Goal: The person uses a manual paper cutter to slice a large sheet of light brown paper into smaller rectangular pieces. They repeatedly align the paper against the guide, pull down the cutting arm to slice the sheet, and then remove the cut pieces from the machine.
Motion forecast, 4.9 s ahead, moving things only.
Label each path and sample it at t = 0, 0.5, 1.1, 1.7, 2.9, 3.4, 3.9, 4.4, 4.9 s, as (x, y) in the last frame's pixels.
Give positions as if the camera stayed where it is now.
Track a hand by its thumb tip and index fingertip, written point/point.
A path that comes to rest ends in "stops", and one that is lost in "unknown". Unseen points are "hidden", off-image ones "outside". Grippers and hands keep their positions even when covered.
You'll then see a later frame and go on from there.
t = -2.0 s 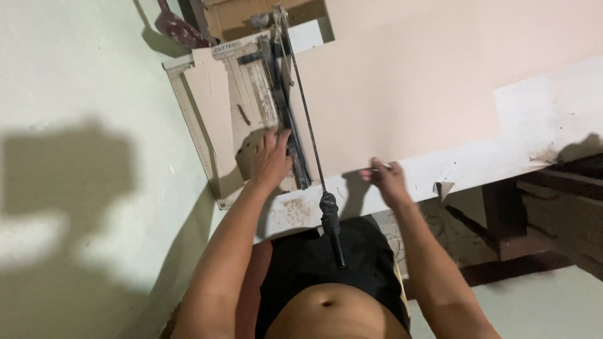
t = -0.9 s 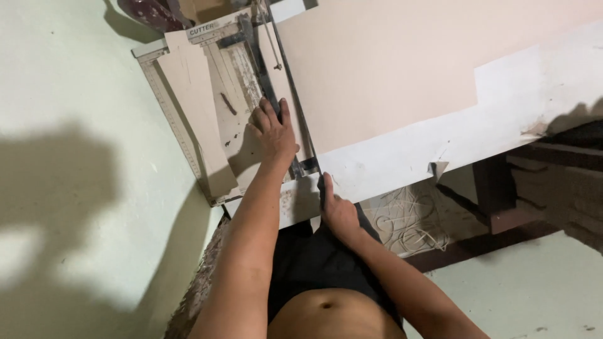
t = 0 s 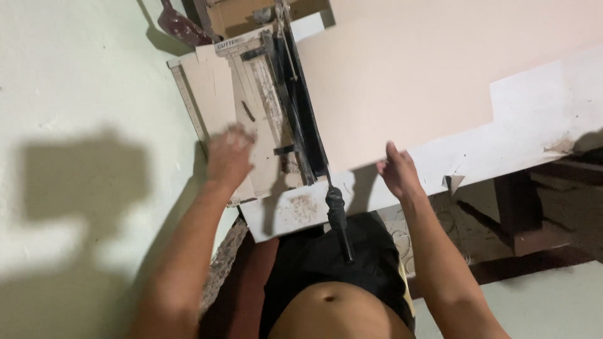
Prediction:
large light brown paper sheet: (400, 89) (384, 83) (384, 92) (385, 88) (382, 89) (375, 93) (375, 93) (377, 91) (373, 86)
light brown paper strip: hidden hidden hidden hidden hidden hidden (304, 102) (223, 114) (222, 115)
left hand: (253, 165)/(249, 139) (242, 116)/(200, 94) (309, 153)/(297, 109) (310, 152)/(297, 108) (315, 148)/(297, 104) (309, 148)/(296, 104) (313, 149)/(317, 122) (251, 163)/(259, 161) (313, 148)/(298, 101)
right hand: (388, 144)/(389, 152) (360, 148)/(358, 151) (358, 147)/(357, 159) (333, 211)/(343, 179) (367, 151)/(367, 154) (321, 211)/(339, 181) (334, 207)/(345, 189) (391, 145)/(393, 154) (367, 142)/(364, 153)

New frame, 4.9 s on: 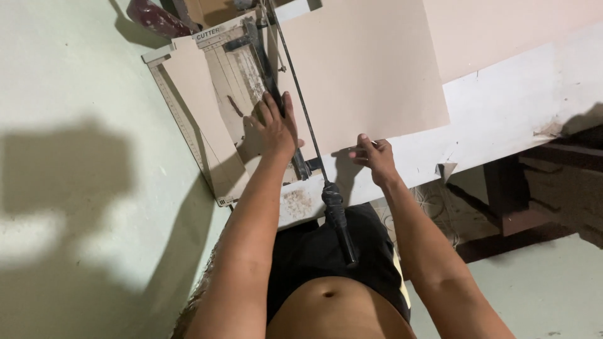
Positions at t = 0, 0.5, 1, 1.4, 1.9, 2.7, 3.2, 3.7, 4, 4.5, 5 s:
large light brown paper sheet: (363, 75) (360, 72) (360, 72) (360, 72) (350, 84) (353, 77) (353, 77) (353, 77) (350, 79) (340, 78) (342, 78)
light brown paper strip: hidden (291, 86) (291, 97) (199, 115) (201, 112) (202, 109) (202, 109) (202, 109) (202, 109) hidden hidden
light brown paper strip: hidden hidden hidden hidden hidden hidden (289, 88) (276, 98) (247, 124) (206, 110) (206, 110)
left hand: (303, 143)/(284, 95) (299, 141)/(285, 94) (317, 143)/(319, 144) (258, 139)/(231, 127) (234, 156)/(198, 140) (299, 142)/(285, 97) (300, 142)/(285, 97) (300, 155)/(301, 157) (235, 160)/(254, 153) (303, 146)/(286, 102) (303, 146)/(286, 101)
right hand: (358, 135)/(356, 146) (328, 207)/(334, 175) (344, 196)/(342, 176) (364, 138)/(375, 139) (352, 147)/(352, 154) (326, 195)/(343, 157) (332, 199)/(335, 169) (362, 162)/(359, 164) (370, 132)/(373, 143) (346, 139)/(345, 154) (333, 201)/(338, 170)

